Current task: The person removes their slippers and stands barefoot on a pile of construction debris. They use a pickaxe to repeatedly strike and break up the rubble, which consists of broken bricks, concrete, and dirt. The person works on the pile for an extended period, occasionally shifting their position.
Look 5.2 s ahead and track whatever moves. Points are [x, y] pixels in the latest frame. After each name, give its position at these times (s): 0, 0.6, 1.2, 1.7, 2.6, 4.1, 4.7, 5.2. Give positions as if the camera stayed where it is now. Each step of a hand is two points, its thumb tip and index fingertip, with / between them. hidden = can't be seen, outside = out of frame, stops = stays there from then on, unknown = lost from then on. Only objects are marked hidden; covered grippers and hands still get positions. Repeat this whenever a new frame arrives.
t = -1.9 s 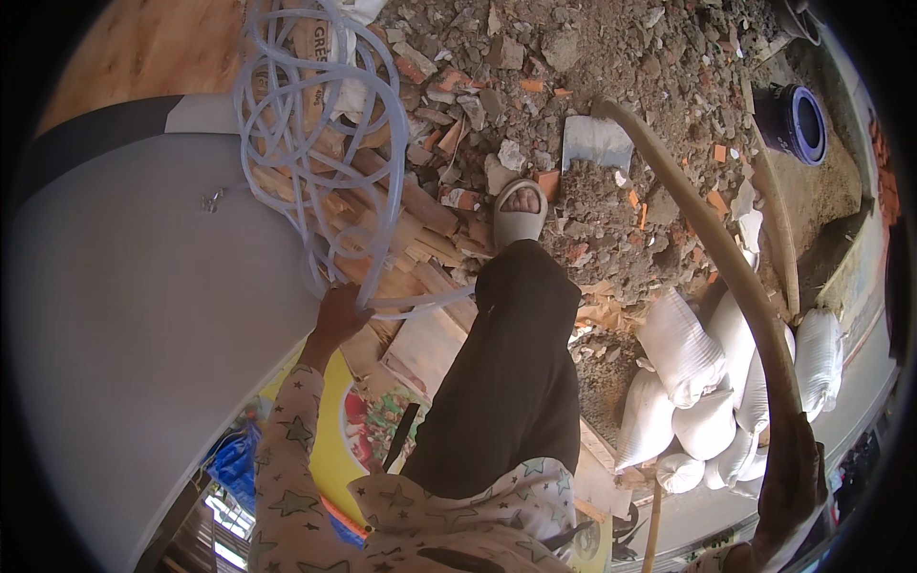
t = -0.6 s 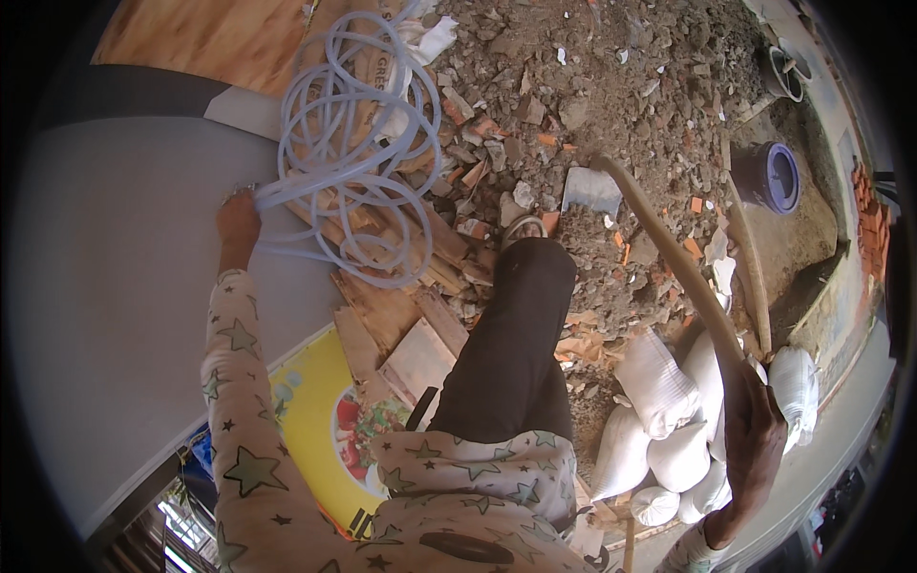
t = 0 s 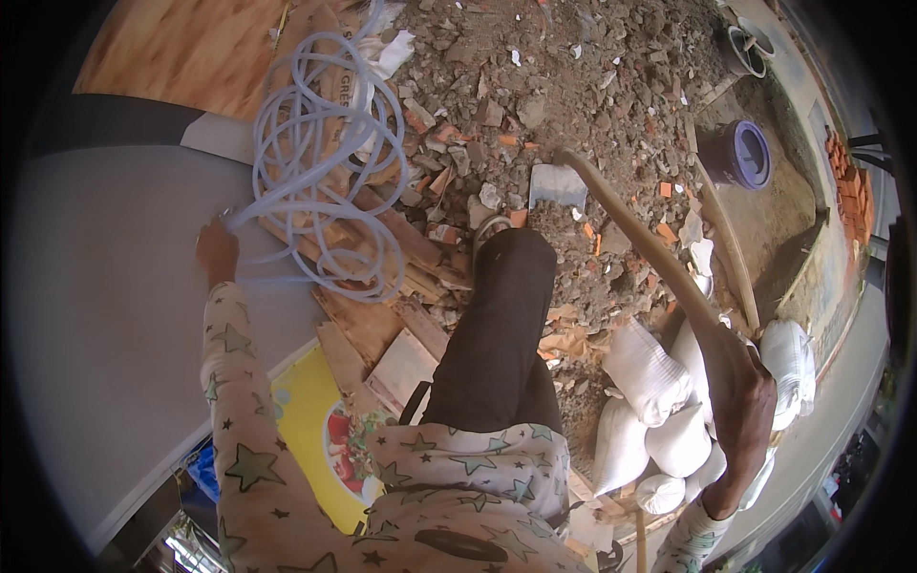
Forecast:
coiled translucent blue hose: [327, 169] [328, 171] [325, 159] [317, 145] [328, 126] stops
wooden-handled hoe: [642, 241] [654, 262] [645, 237] [622, 216] [637, 237] [635, 251] [580, 272] [560, 111]
left hand: [224, 234]/[219, 227] [252, 216]/[246, 209] [251, 191]/[245, 186] [264, 214]/[274, 192] [255, 239]/[253, 220] [403, 173]/[395, 155] [602, 299]/[593, 304] [620, 171]/[601, 164]
right hand: [724, 365]/[728, 330] [718, 353]/[723, 329] [728, 366]/[730, 336] [727, 379]/[731, 342] [722, 400]/[727, 355] [700, 413]/[707, 369] [545, 489]/[573, 459] [552, 378]/[567, 358]

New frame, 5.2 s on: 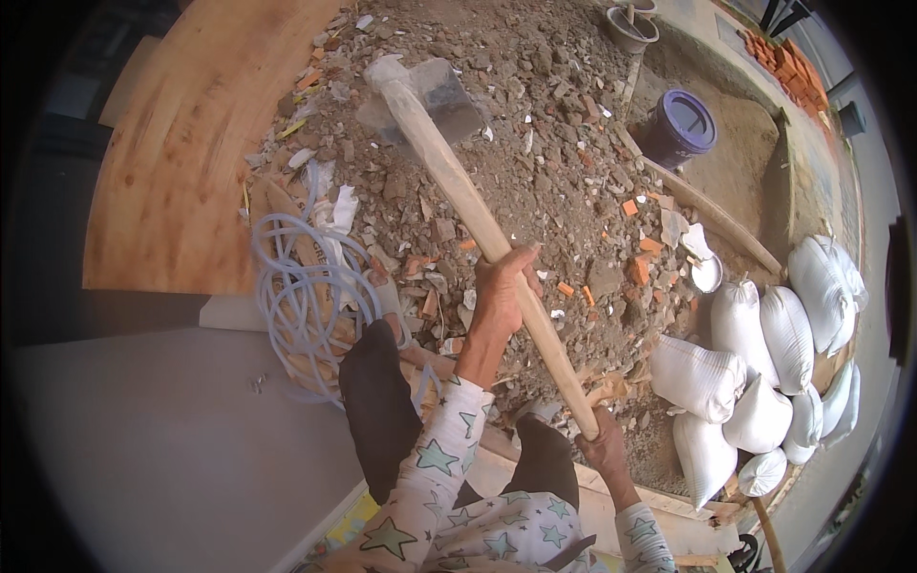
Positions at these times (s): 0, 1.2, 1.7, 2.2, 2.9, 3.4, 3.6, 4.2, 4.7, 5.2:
wooden-handled hoe: [473, 215] [505, 325] [447, 255] [406, 184] [511, 356] [395, 177] [389, 195] [502, 276] [586, 364] [539, 380]
left hand: [536, 246]/[521, 247] [550, 344]/[541, 350] [497, 265]/[486, 269] [430, 182]/[421, 186] [556, 386]/[551, 388] [445, 198]/[432, 199] [422, 204]/[415, 208] [531, 307]/[522, 305] [609, 403]/[602, 403] [577, 410]/[571, 413]
right hand: [580, 436]/[586, 414] [591, 495]/[597, 478] [561, 453]/[570, 438] [460, 376]/[461, 357] [594, 520]/[603, 503] [501, 363]/[509, 344] [477, 349]/[480, 331] [530, 465]/[536, 442] [584, 540]/[592, 525] [600, 547]/[612, 534]

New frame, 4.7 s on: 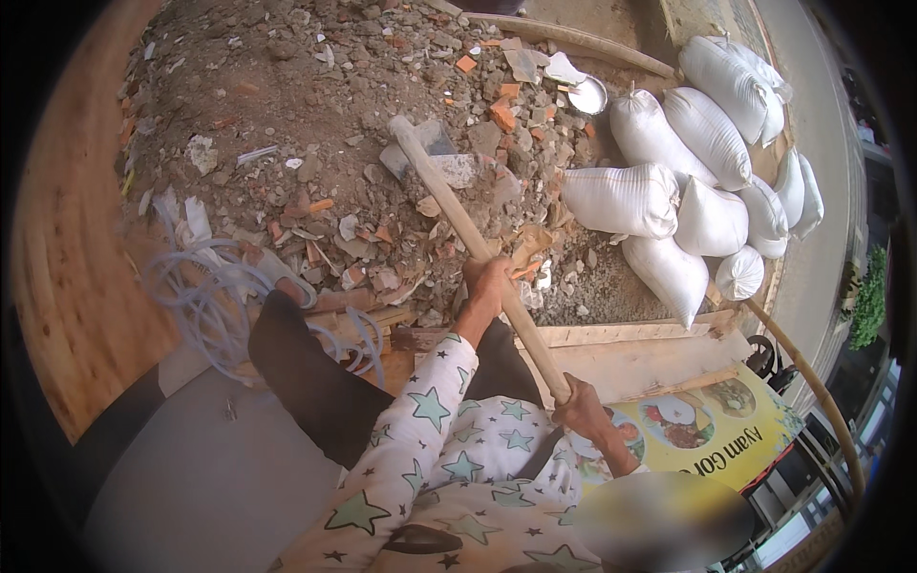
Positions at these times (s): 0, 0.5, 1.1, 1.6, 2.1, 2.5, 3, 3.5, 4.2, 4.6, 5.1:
wooden-handled hoe: [466, 232] [439, 267] [188, 192] [203, 241] [264, 248] [124, 178] [215, 116] [280, 143] [422, 226] [428, 227] [468, 264]
left hand: [512, 261]/[505, 264] [488, 280]/[484, 285] [222, 180]/[217, 187] [241, 230]/[240, 235] [302, 246]/[301, 252] [156, 163]/[146, 169] [269, 145]/[254, 147] [311, 145]/[302, 149] [466, 238]/[460, 243] [453, 218]/[444, 225] [505, 278]/[493, 280]
right hand: [556, 413]/[559, 394] [589, 410]/[594, 393] [339, 277]/[333, 258] [380, 322]/[370, 300] [459, 374]/[463, 357] [293, 271]/[287, 250] [287, 239]/[288, 230] [391, 305]/[391, 298] [548, 398]/[550, 387] [533, 413]/[535, 400] [572, 444]/[577, 428]

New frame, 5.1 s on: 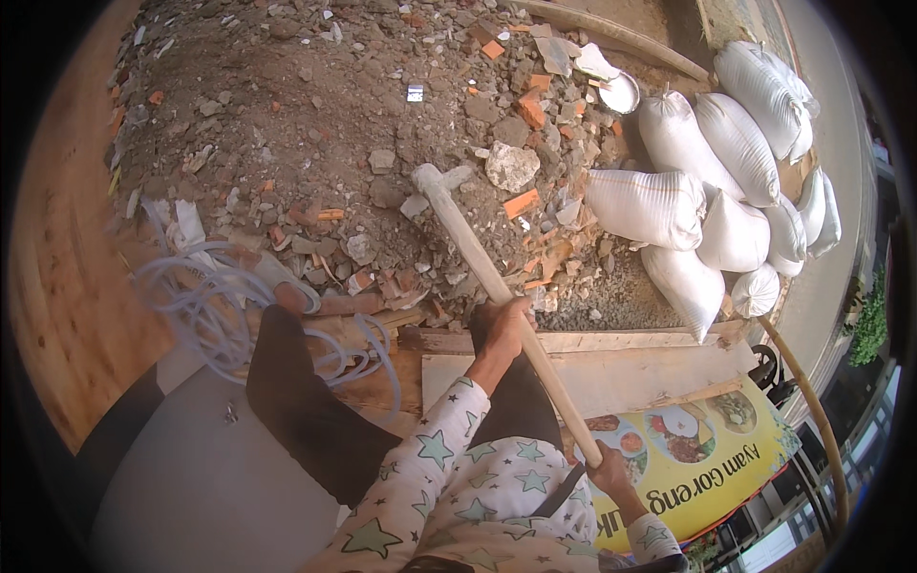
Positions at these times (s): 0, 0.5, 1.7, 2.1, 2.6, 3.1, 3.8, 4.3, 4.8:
wooden-handled hoe: [490, 279] [318, 140] [452, 199] [467, 258] [280, 114] [438, 141] [563, 268] [494, 284] [472, 168]
left hand: [531, 300]/[516, 300] [372, 140]/[355, 139] [514, 268]/[506, 268] [515, 280]/[506, 284] [353, 137]/[331, 140] [475, 209]/[457, 200] [579, 326]/[568, 316] [534, 307]/[525, 311] [510, 202]/[491, 197]
right hand: [584, 468]/[591, 453] [502, 337]/[509, 319] [528, 395]/[532, 376] [564, 441]/[574, 424] [436, 295]/[437, 272] [481, 343]/[479, 329] [552, 459]/[551, 444] [554, 455]/[562, 443] [527, 357]/[529, 340]

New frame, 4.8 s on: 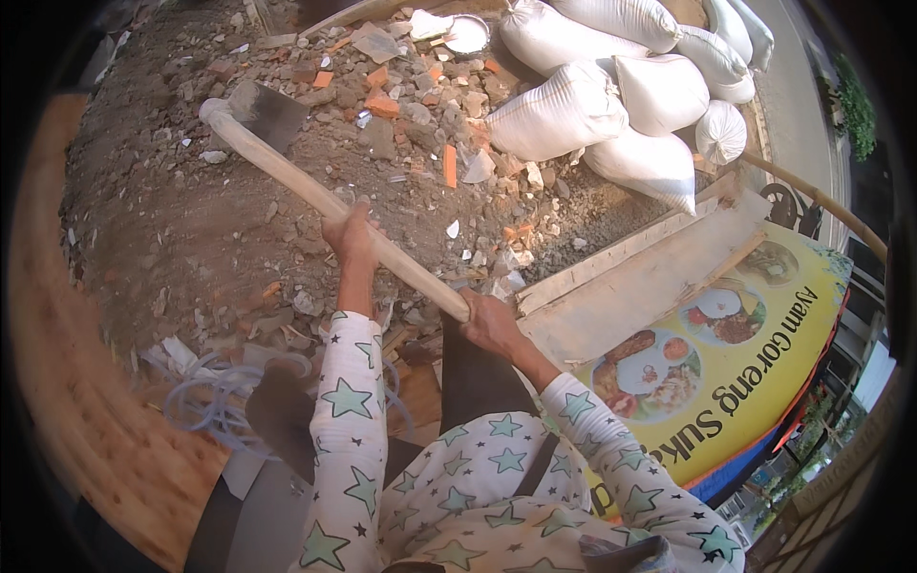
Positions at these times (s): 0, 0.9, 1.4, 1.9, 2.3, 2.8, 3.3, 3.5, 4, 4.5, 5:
wooden-handled hoe: [318, 198] [440, 277] [236, 252] [329, 268] [440, 278] [236, 288] [216, 327] [251, 319] [333, 291] [383, 286] [253, 339]
left hand: [366, 202]/[353, 208] [490, 288]/[487, 293] [270, 236]/[268, 244] [362, 261]/[358, 268] [492, 284]/[486, 289] [299, 272]/[296, 279] [238, 311]/[238, 317] [279, 303]/[279, 311] [377, 282]/[375, 288] [445, 293]/[442, 297] [274, 319]/[275, 328]
right hand: [472, 325]/[466, 308] [586, 407]/[588, 391] [412, 339]/[404, 321] [490, 390]/[482, 372] [589, 411]/[588, 391] [458, 331]/[450, 310] [375, 389]/[363, 370] [416, 400]/[406, 380] [513, 414]/[510, 396] [576, 389]/[571, 366] [412, 388]/[403, 376]

